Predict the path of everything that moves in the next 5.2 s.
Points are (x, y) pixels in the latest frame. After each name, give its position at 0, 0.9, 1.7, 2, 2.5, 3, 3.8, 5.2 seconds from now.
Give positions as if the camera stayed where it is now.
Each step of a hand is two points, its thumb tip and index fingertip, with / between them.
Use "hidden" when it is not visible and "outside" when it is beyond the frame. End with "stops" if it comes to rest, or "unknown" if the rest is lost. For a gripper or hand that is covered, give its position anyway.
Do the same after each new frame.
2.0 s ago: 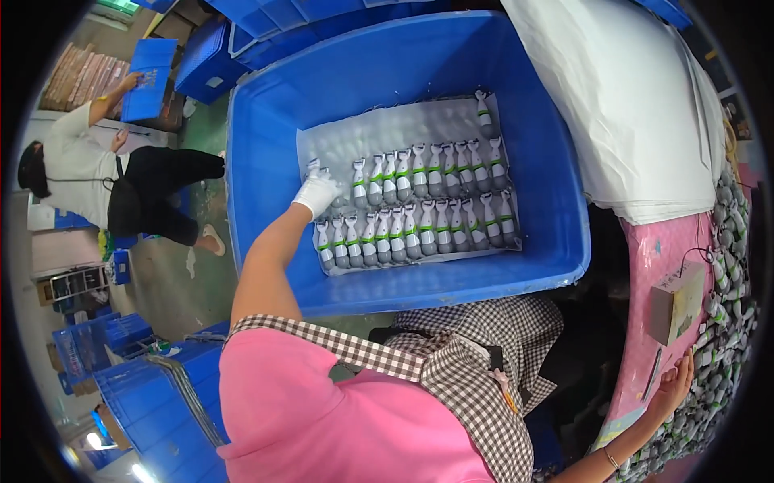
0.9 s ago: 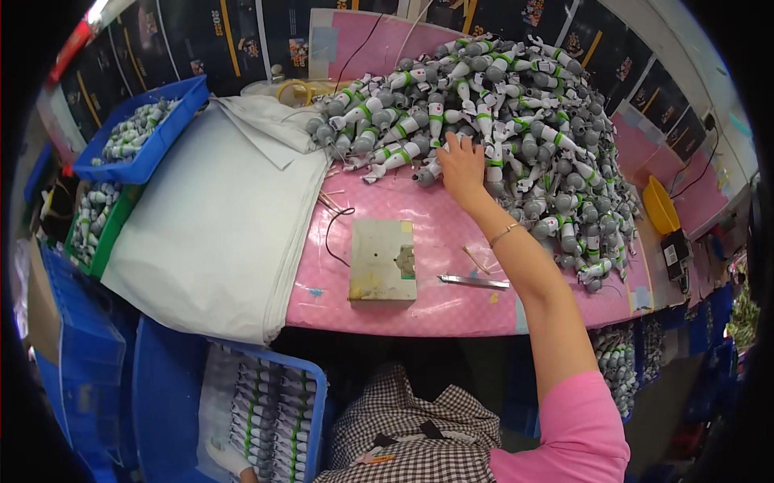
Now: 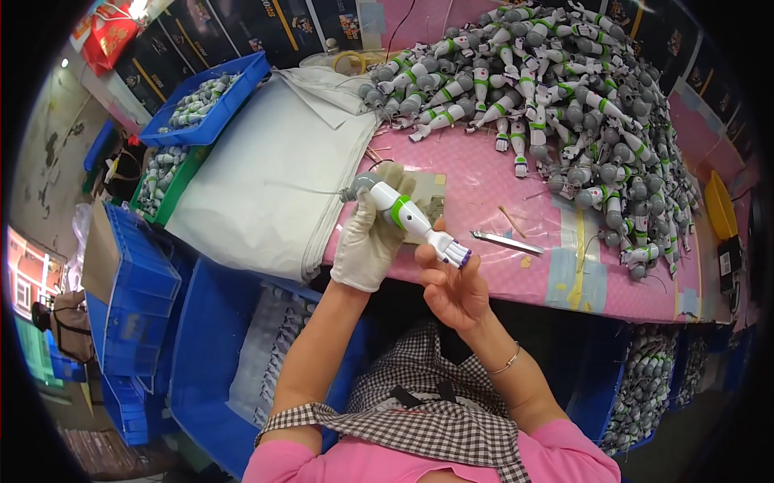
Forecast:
white, green and gray toy arm: (403, 214) (413, 311) (410, 256) (413, 254) (312, 294) (262, 420) (268, 424) hidden
left hand: (359, 192)/(385, 167) (399, 269)/(435, 282) (405, 226)/(425, 229) (413, 222)/(430, 230) (307, 272)/(321, 276) (273, 420)/(274, 418) (293, 422)/(292, 419) (249, 407)/(261, 414)
right hand: (470, 251)/(437, 226) (478, 209)/(464, 204) (452, 211)/(454, 227) (454, 208)/(457, 224) (499, 188)/(492, 171) (516, 184)/(512, 178) (526, 192)/(520, 183) (526, 215)/(531, 207)

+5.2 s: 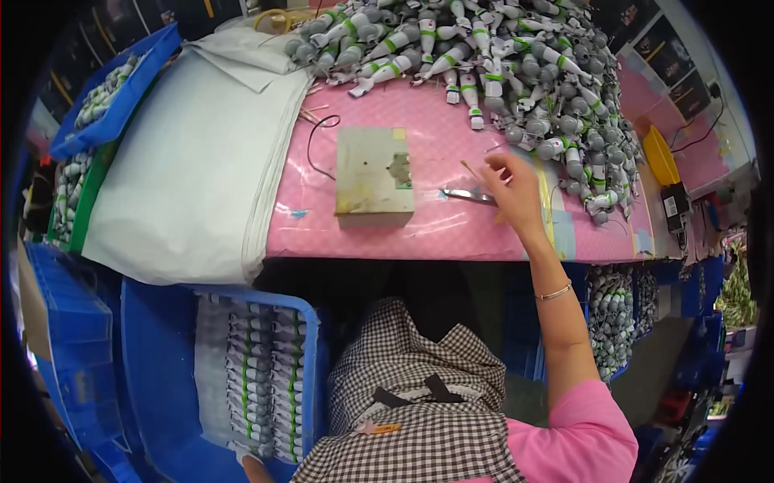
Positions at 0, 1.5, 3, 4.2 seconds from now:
white, green and gray toy arm: hidden (470, 246) (387, 328) (251, 449)
left hand: (226, 436)/(240, 438) (419, 275)/(420, 273) (367, 327)/(407, 315) (263, 437)/(257, 446)
right hand: (488, 169)/(491, 160) (437, 255)/(436, 248) (406, 281)/(398, 275) (307, 307)/(291, 302)

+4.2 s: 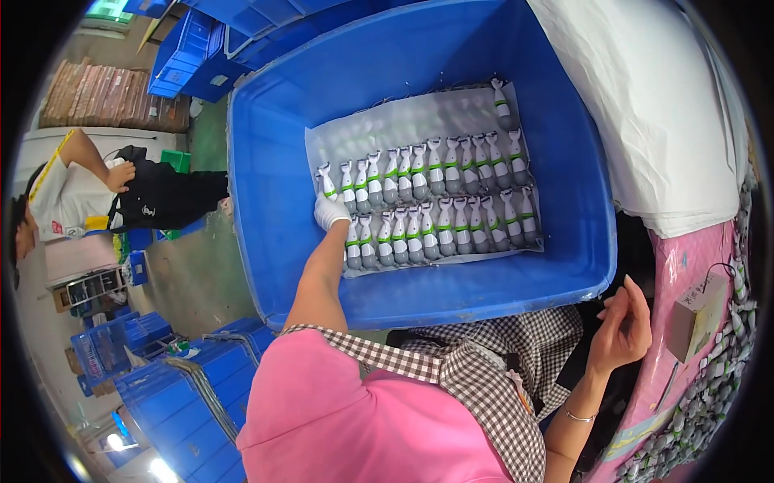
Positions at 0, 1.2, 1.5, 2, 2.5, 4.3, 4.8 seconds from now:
left hand: (341, 195)/(325, 190) (364, 182)/(359, 167) (394, 184)/(393, 161) (441, 177)/(441, 157) (454, 179)/(452, 156) (708, 315)/(708, 297) (737, 253)/(739, 255)
right hand: (622, 291)/(628, 276) (582, 254)/(582, 243) (580, 254)/(580, 243) (579, 254)/(580, 245) (572, 252)/(575, 243) (728, 330)/(736, 331) (694, 343)/(700, 314)

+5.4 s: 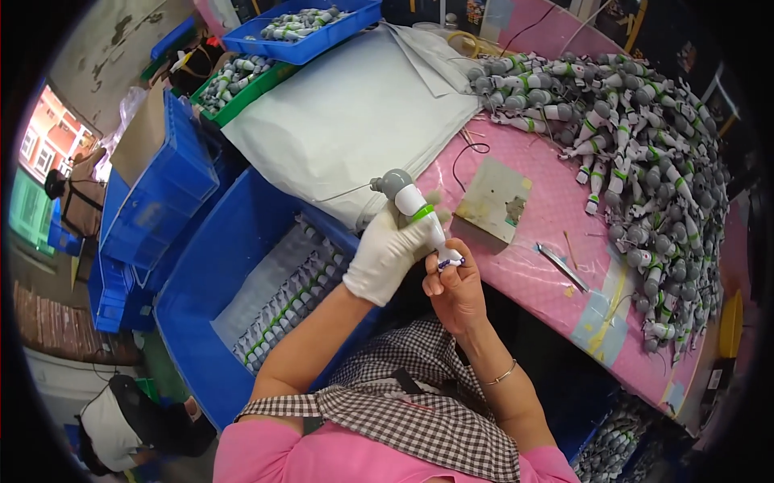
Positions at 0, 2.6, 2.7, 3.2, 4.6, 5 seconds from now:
white, green and gray toy arm: (418, 213) (488, 290) (484, 292) stops
thin wooden cotton swab: (570, 249) (589, 260) (584, 262) (504, 282) (515, 278) (513, 269)
left hand: (429, 216)/(428, 198) (491, 267)/(505, 278) (487, 267)/(504, 280) (475, 268)/(492, 289) (486, 267)/(495, 295) (483, 267)/(494, 295)
right hand: (450, 271)/(446, 239) (591, 265)/(592, 259) (581, 272)/(583, 264) (506, 297)/(505, 283) (517, 294)/(516, 279) (515, 290)/(515, 276)

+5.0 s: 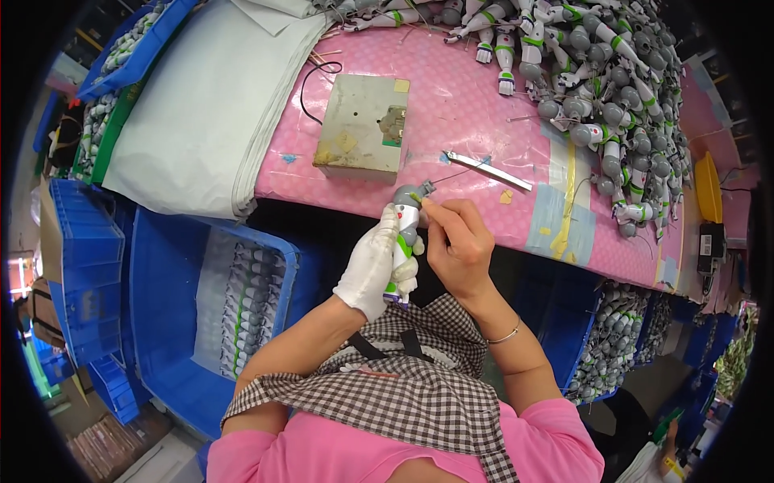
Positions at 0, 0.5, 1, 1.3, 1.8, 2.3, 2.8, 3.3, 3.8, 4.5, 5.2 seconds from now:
white, green and gray toy arm: (403, 243) (403, 247) (400, 254) (384, 244) (387, 247) (376, 242) (407, 239) (410, 242) (417, 248) (425, 241) (381, 231)
thin wooden cotton swab: (421, 202) (420, 217) (516, 180) (496, 139) (498, 142) (492, 139) (426, 229) (429, 218) (433, 217) (449, 234) hidden
left hand: (387, 207)/(413, 235) (385, 215)/(420, 228) (384, 214)/(419, 225) (375, 204)/(401, 227) (364, 203)/(409, 228) (396, 240)/(396, 215) (431, 248)/(422, 234) (432, 252)/(425, 234) (429, 254)/(413, 227) (422, 255)/(416, 231) (399, 245)/(399, 217)
right hand: (437, 220)/(429, 206) (436, 232)/(429, 221) (509, 189)/(509, 182) (508, 143)/(506, 140) (475, 168)/(462, 158) (501, 145)/(514, 131) (441, 232)/(438, 222) (440, 226)/(439, 216) (445, 234)/(443, 218) (464, 242)/(458, 232) (433, 238)/(435, 230)

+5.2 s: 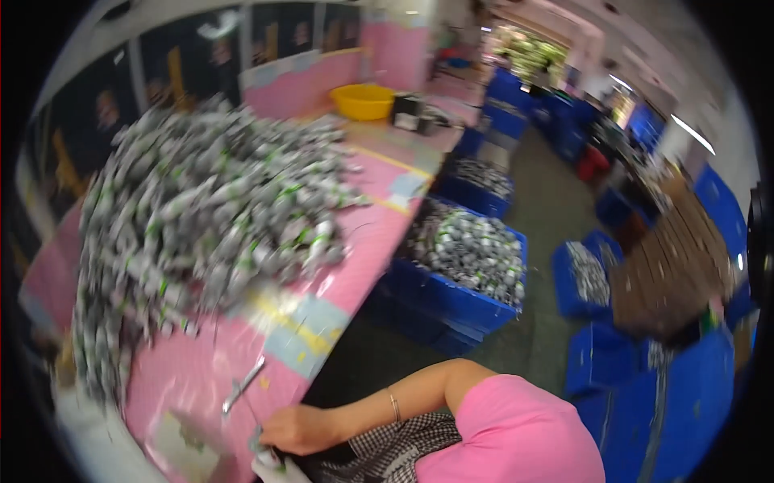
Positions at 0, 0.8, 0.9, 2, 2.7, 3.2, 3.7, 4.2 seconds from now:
white, green and gray toy arm: (273, 469) hidden hidden outside outside outside (230, 475) outside
thin wooden cotton swab: hidden (279, 409) (279, 409) (276, 416) (234, 375) stops
left hand: (289, 462)/(267, 451) outside outside (246, 481)/(271, 482) outside/(278, 463) (244, 475)/(251, 470) (192, 480)/(204, 460) outside
right hand: (282, 446)/(276, 443) (287, 409)/(279, 408) (288, 410)/(280, 408) (285, 410)/(279, 410) (225, 405)/(220, 407) (209, 416)/(212, 419) (203, 416)/(216, 422) (195, 405)/(199, 408)

